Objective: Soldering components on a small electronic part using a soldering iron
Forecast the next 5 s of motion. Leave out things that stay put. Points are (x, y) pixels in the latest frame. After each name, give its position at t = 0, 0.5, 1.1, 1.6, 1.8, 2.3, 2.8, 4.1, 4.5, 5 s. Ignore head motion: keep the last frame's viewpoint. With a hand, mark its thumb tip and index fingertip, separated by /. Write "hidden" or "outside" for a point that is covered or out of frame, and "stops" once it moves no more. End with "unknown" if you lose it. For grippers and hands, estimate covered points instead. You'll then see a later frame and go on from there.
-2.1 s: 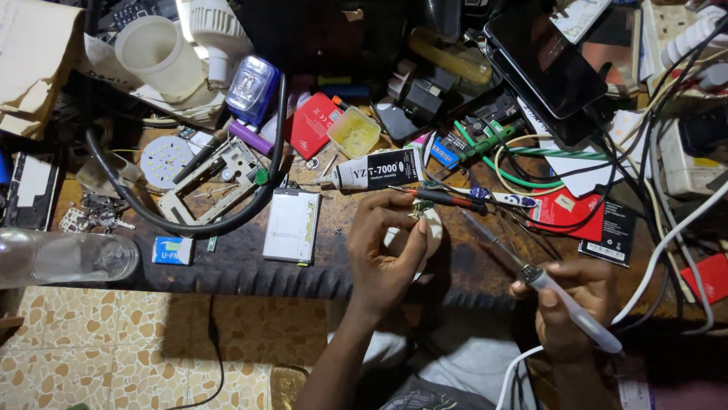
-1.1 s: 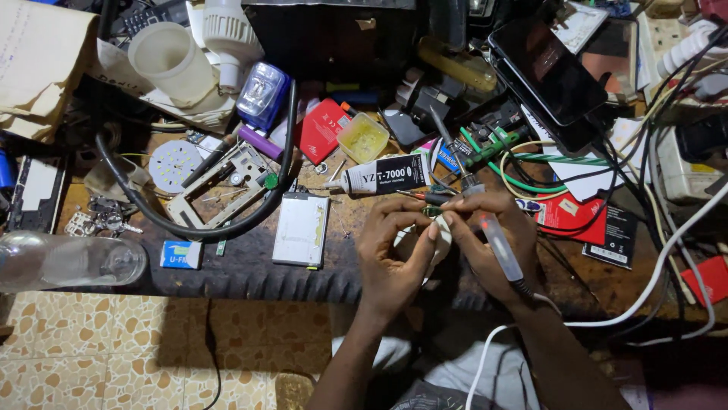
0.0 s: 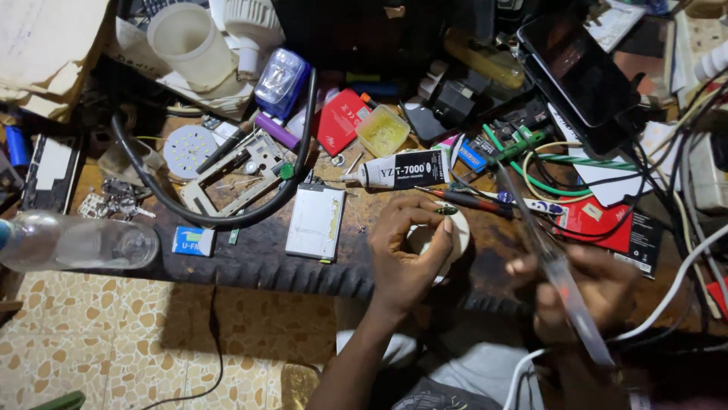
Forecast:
soldering iron with translucent handle: (555, 271) (514, 304) (515, 301) (516, 298) (514, 297) (521, 302) (527, 301) (521, 301) (516, 297) (518, 296)
right hand: (549, 279)/(556, 257) (500, 316)/(537, 296) (500, 314)/(531, 298) (503, 314)/(542, 297) (530, 288)/(494, 285) (534, 292)/(501, 290) (541, 289)/(503, 288) (506, 316)/(534, 291) (516, 307)/(533, 291) (534, 290)/(500, 283)

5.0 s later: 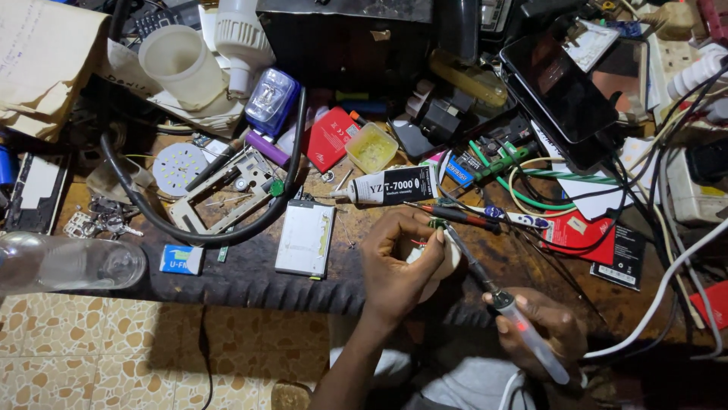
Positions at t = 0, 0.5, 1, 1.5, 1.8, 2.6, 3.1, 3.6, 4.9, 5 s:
soldering iron with translucent handle: (508, 307) (513, 302) (513, 302) (512, 304) (513, 306) (517, 303) (518, 306) (534, 311) (534, 289) (530, 280)
left hand: (440, 229)/(432, 235) (441, 229)/(431, 237) (440, 228)/(430, 237) (441, 228)/(431, 236) (440, 230)/(431, 236) (443, 230)/(431, 238) (443, 231)/(431, 239) (441, 231)/(431, 239) (441, 228)/(431, 225) (442, 228)/(432, 218)
right hand: (524, 301)/(491, 295) (511, 315)/(528, 294) (510, 319)/(522, 293) (521, 303)/(500, 294) (529, 297)/(494, 294) (515, 319)/(532, 297) (515, 321)/(535, 299) (533, 307)/(522, 302) (523, 297)/(543, 286) (515, 291)/(515, 284)

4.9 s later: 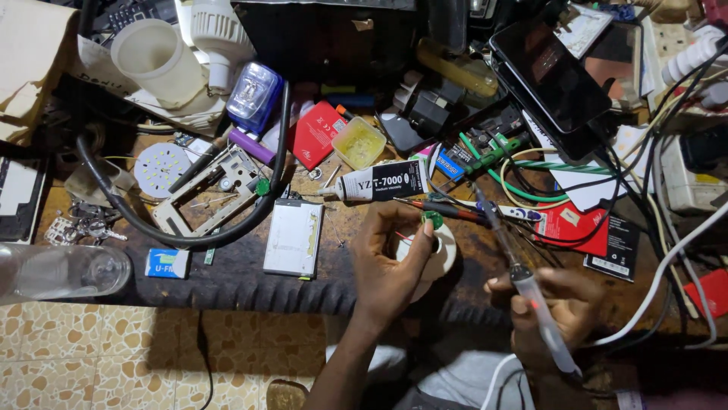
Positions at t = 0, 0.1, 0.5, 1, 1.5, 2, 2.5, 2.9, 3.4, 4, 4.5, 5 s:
soldering iron with translucent handle: (524, 282) (520, 274) (476, 209) (489, 206) (470, 200) (470, 201) (536, 238) (538, 284) (537, 286) (540, 286) (539, 284) (552, 304)
white LED bulb housing: (429, 248) (431, 249) (427, 249) (426, 245) (426, 246) (426, 246) (426, 250) (419, 260) stops
left hand: (428, 223)/(418, 221) (429, 224)/(420, 213) (430, 220)/(420, 209) (429, 220)/(420, 207) (432, 219)/(423, 208) (433, 222)/(425, 210) (426, 225)/(423, 209) (293, 235)/(297, 217) (318, 246)/(328, 231) (351, 245)/(342, 242) (318, 241)/(332, 216) (338, 241)/(339, 235)
right hand: (514, 291)/(534, 280) (504, 286)/(505, 278) (444, 220)/(461, 209) (465, 217)/(473, 208) (445, 212)/(462, 202) (444, 213)/(462, 201) (509, 257)/(520, 236) (521, 298)/(530, 285) (522, 300)/(528, 285) (526, 299)/(530, 283) (523, 296)/(529, 282) (538, 315)/(545, 301)

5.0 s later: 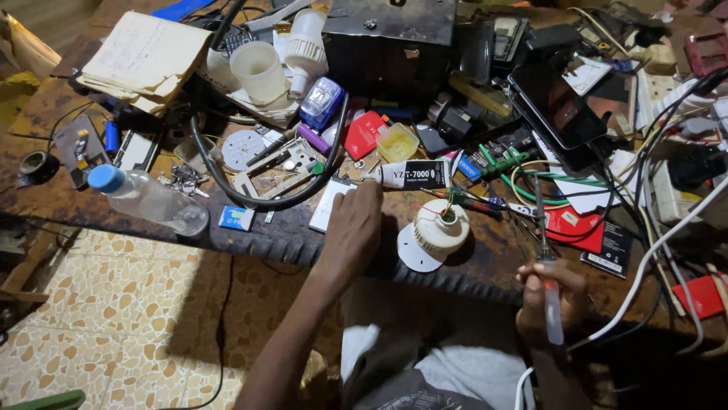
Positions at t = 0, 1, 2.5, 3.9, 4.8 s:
soldering iron with translucent handle: (548, 271) (464, 288) (460, 281) stops
left hand: (376, 213)/(378, 207) (392, 223)/(390, 230) (401, 226)/(397, 225) stops
right hand: (536, 279)/(543, 270) (466, 312)/(476, 283) (462, 303)/(473, 276) stops

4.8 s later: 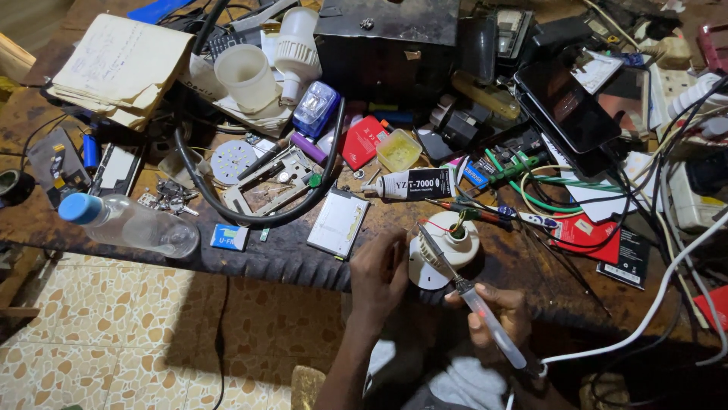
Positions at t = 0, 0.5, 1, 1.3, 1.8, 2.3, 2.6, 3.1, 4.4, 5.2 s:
soldering iron with translucent handle: (470, 295) (470, 297) (472, 298) (471, 298) (470, 298) (470, 300) (470, 299) (471, 299) (557, 321) (555, 290)
left hand: (407, 244)/(406, 242) (405, 245)/(405, 239) (407, 245)/(406, 242) (407, 247)/(405, 242) (408, 248)/(406, 243) (410, 243)/(406, 243) (409, 244)/(407, 241) (411, 242)/(407, 241) (445, 268)/(442, 265) (466, 243)/(467, 234)
right hand: (472, 316)/(480, 282) (481, 291)/(448, 304) (479, 324)/(484, 293) (478, 300)/(463, 297) (477, 307)/(470, 296) (478, 293)/(448, 305) (477, 301)/(458, 304) (477, 321)/(485, 293) (569, 345)/(574, 315) (560, 317)/(567, 289)

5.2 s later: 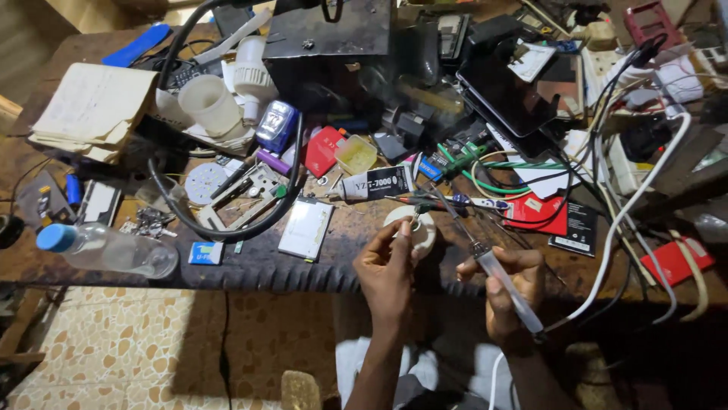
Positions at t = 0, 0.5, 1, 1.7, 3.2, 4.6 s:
soldering iron with translucent handle: (487, 259) (474, 228) (473, 221) (467, 210) (495, 229) (507, 280)
small green circuit board: (420, 208) (417, 210) (437, 232) (427, 221) (431, 216) (431, 216)
white LED bulb housing: (411, 232) (412, 230) (421, 244) (416, 241) (417, 236) (416, 235)
left hand: (406, 227)/(409, 219) (403, 222)/(407, 226) (407, 227)/(413, 230) (415, 227)/(418, 227) (425, 215)/(416, 219) (428, 214)/(417, 221)
right hand: (491, 282)/(499, 257) (477, 250)/(485, 220) (445, 226)/(457, 220) (434, 219)/(455, 207) (480, 243)/(503, 219) (508, 294)/(518, 274)

